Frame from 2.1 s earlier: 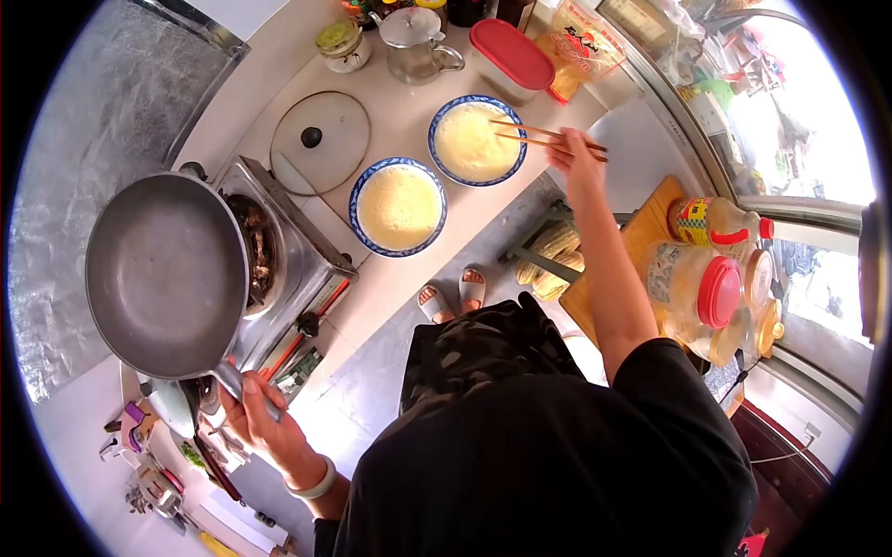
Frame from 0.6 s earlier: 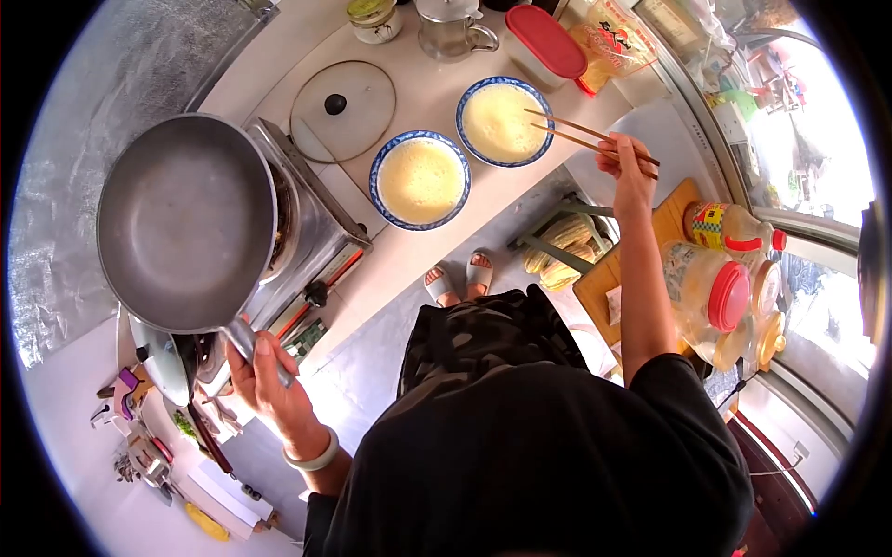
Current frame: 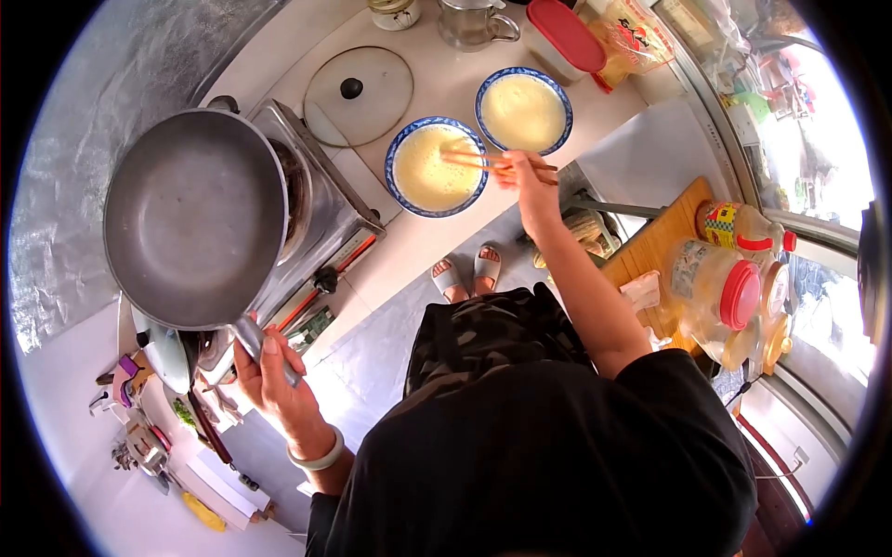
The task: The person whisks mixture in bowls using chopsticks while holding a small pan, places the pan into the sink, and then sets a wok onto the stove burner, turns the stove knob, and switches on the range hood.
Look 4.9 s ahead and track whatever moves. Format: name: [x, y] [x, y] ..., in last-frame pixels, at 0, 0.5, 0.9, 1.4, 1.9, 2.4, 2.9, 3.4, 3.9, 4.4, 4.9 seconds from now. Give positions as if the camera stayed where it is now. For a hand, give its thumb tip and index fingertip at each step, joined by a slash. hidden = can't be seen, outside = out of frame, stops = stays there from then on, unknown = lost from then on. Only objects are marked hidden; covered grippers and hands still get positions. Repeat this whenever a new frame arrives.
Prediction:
small grey pan: [195, 219] [182, 229] [180, 221] [174, 221] [172, 218] [175, 227] [167, 228] [163, 230] [160, 236] [133, 262] [187, 218]
pair of wooden chopsticks: [498, 163] [491, 190] [522, 181] [503, 153] [488, 183] [522, 169] [486, 164] [505, 186] [519, 157] [487, 165] [511, 174]
left hand: [264, 338]/[253, 310] [249, 344]/[241, 317] [244, 339]/[236, 311] [236, 337]/[230, 308] [233, 334]/[228, 308] [238, 340]/[233, 312] [230, 339]/[223, 316] [225, 337]/[221, 312] [227, 342]/[218, 315] [202, 349]/[194, 329] [201, 295]/[206, 297]
right hand: [516, 155]/[507, 158] [519, 172]/[511, 175] [542, 165]/[534, 167] [524, 147]/[514, 151] [509, 163]/[499, 169] [546, 155]/[536, 157] [507, 153]/[497, 157] [529, 167]/[521, 171] [539, 146]/[529, 149] [508, 152]/[497, 154] [528, 158]/[519, 162]

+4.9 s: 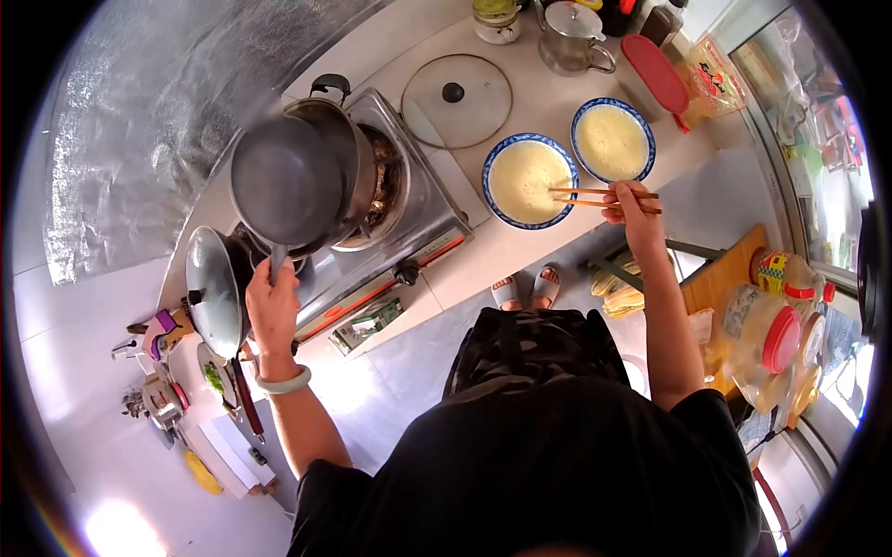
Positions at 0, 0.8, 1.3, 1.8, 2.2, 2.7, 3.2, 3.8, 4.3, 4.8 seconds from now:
small grey pan: [286, 182] [290, 187] [263, 174] [452, 161] [489, 163] [481, 157] [439, 135] [456, 148] [498, 154] [486, 140]
pair of wooden chopsticks: [604, 198] [603, 202] [612, 197] [600, 189] [595, 188] [584, 212] [616, 197] [590, 207] [617, 195] [590, 182]
left hand: [288, 261]/[290, 264] [284, 265]/[294, 281] [259, 296]/[270, 274] [433, 283]/[437, 273] [474, 260]/[465, 245] [468, 256]/[461, 242] [411, 256]/[419, 237] [446, 264]/[448, 254] [482, 255]/[469, 237] [475, 257]/[459, 235]
right hand: [621, 186]/[612, 188] [625, 192]/[614, 193] [632, 192]/[623, 190] [617, 183]/[608, 183] [614, 183]/[602, 182] [603, 204]/[594, 206] [632, 185]/[620, 187] [612, 195]/[603, 199] [633, 187]/[623, 189] [606, 175]/[595, 175]

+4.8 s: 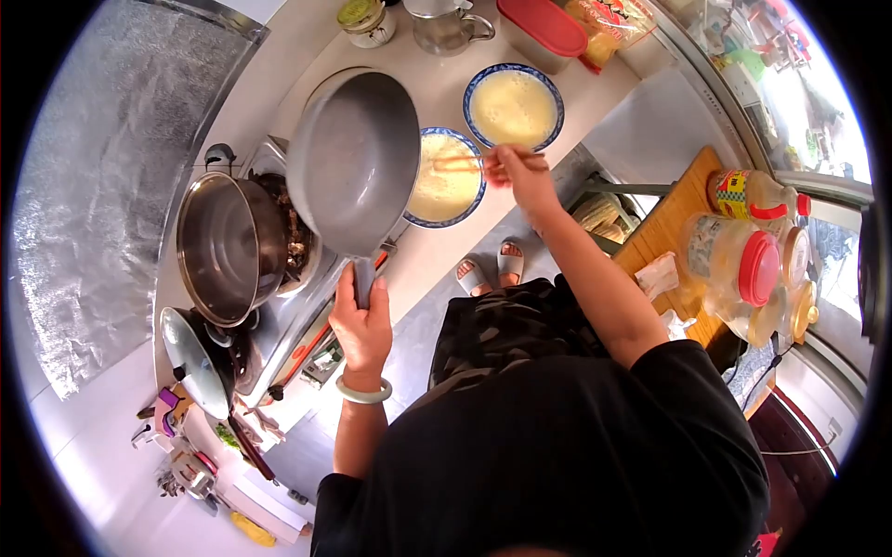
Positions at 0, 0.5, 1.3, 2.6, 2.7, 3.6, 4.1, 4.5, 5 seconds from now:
small grey pan: [355, 164] [236, 207] [157, 313] [160, 332] [159, 333] [150, 336] [159, 361] [155, 362] [169, 360]
pair of wooden chopsticks: [488, 163] [500, 185] [516, 171] [498, 170] [497, 166] [545, 157] [474, 186] [502, 157] [446, 166]
left hand: [377, 283]/[358, 265] [277, 349]/[280, 315] [226, 411]/[222, 375] [225, 411]/[222, 388] [224, 411]/[222, 387] [214, 409]/[213, 384] [220, 426]/[220, 414] [217, 427]/[215, 409] [227, 422]/[226, 413]
right hand: [503, 151]/[493, 154] [509, 167]/[503, 171] [525, 159]/[518, 165] [522, 174]/[508, 167] [521, 165]/[505, 163] [635, 161]/[603, 164] [469, 210]/[466, 202] [497, 179]/[492, 172] [448, 210]/[448, 204]

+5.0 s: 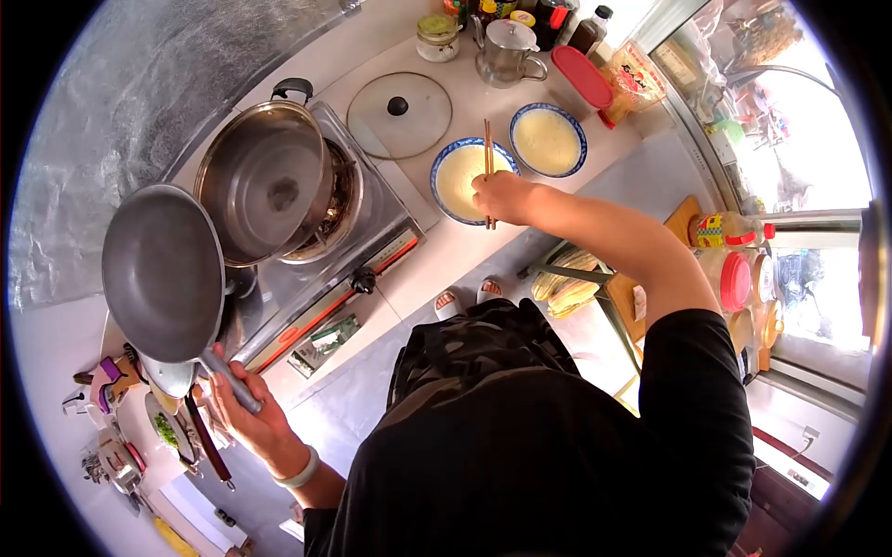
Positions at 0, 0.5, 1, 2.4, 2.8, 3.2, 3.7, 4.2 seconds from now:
small grey pan: [163, 273] [156, 308] [151, 304] [153, 454] [172, 511] [197, 530] [203, 534] outside
pair of wooden chopsticks: [489, 173] [484, 193] stops
glass pot lid with black knob: [399, 114] [399, 114] [399, 114] [384, 52] [220, 199] [224, 209] [225, 214] [207, 243]
left hand: [214, 375]/[215, 365] [212, 397]/[210, 385] [215, 398]/[211, 374] [230, 507]/[219, 487] [236, 544]/[227, 530] [258, 556]/[248, 542] [255, 556]/[246, 542] outside
right hand: [493, 205]/[492, 201] [477, 223]/[480, 222] [471, 200]/[468, 194] [377, 36]/[386, 19] [215, 180]/[218, 155] [223, 192]/[224, 167] [222, 200]/[216, 177] [203, 239]/[194, 219]

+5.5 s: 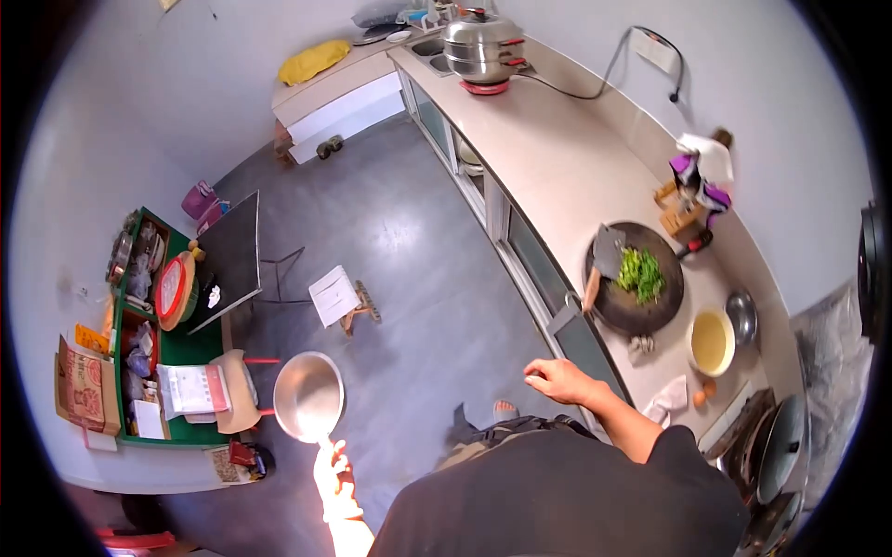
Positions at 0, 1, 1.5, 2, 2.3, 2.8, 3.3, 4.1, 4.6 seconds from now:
small grey pan: [309, 397] [317, 109] [318, 77] [400, 31] [434, 33] [446, 52] [446, 55] [434, 51] hidden
left hand: [329, 446]/[331, 443] [309, 143]/[310, 145] [309, 102]/[309, 105] [383, 46]/[387, 49] [418, 46]/[423, 43] [428, 63]/[437, 62] [428, 69]/[438, 67] [412, 77]/[424, 68] [433, 98]/[440, 99]
right hand: [528, 381]/[528, 373] [434, 152]/[438, 156] [414, 118]/[417, 122] [423, 105]/[422, 109] [426, 101]/[426, 106] [391, 102]/[390, 108] [370, 105]/[369, 111] [342, 165]/[342, 172] [324, 224]/[325, 228]

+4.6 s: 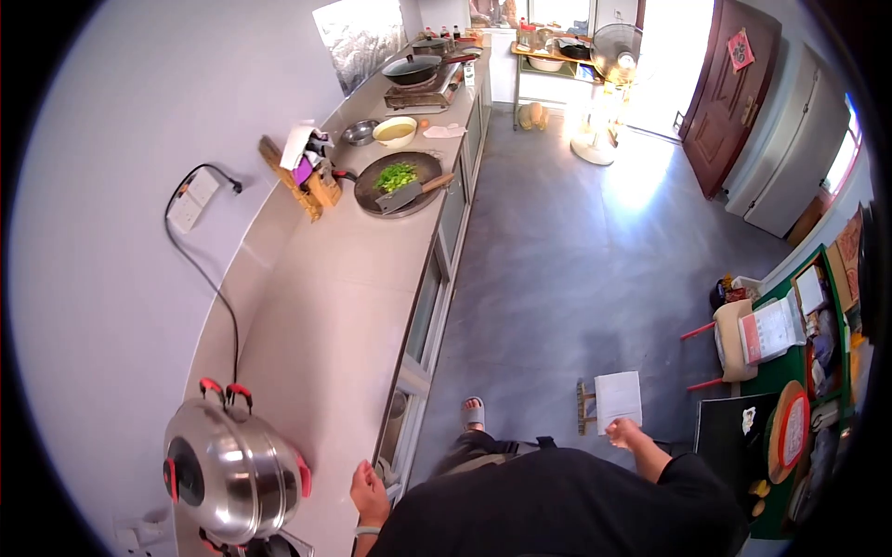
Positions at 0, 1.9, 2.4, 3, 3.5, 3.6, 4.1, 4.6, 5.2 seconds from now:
left hand: [373, 473]/[366, 462] [525, 101]/[523, 102] [507, 84]/[504, 84] [487, 71]/[477, 66] [484, 72]/[473, 67] [484, 73]/[473, 68] [486, 76]/[474, 73] [486, 76]/[473, 73] [485, 81]/[479, 82]
right hand: [610, 438]/[610, 435] [619, 142]/[622, 146] [552, 90]/[553, 93] [514, 93]/[517, 95] [481, 87]/[482, 89] stops

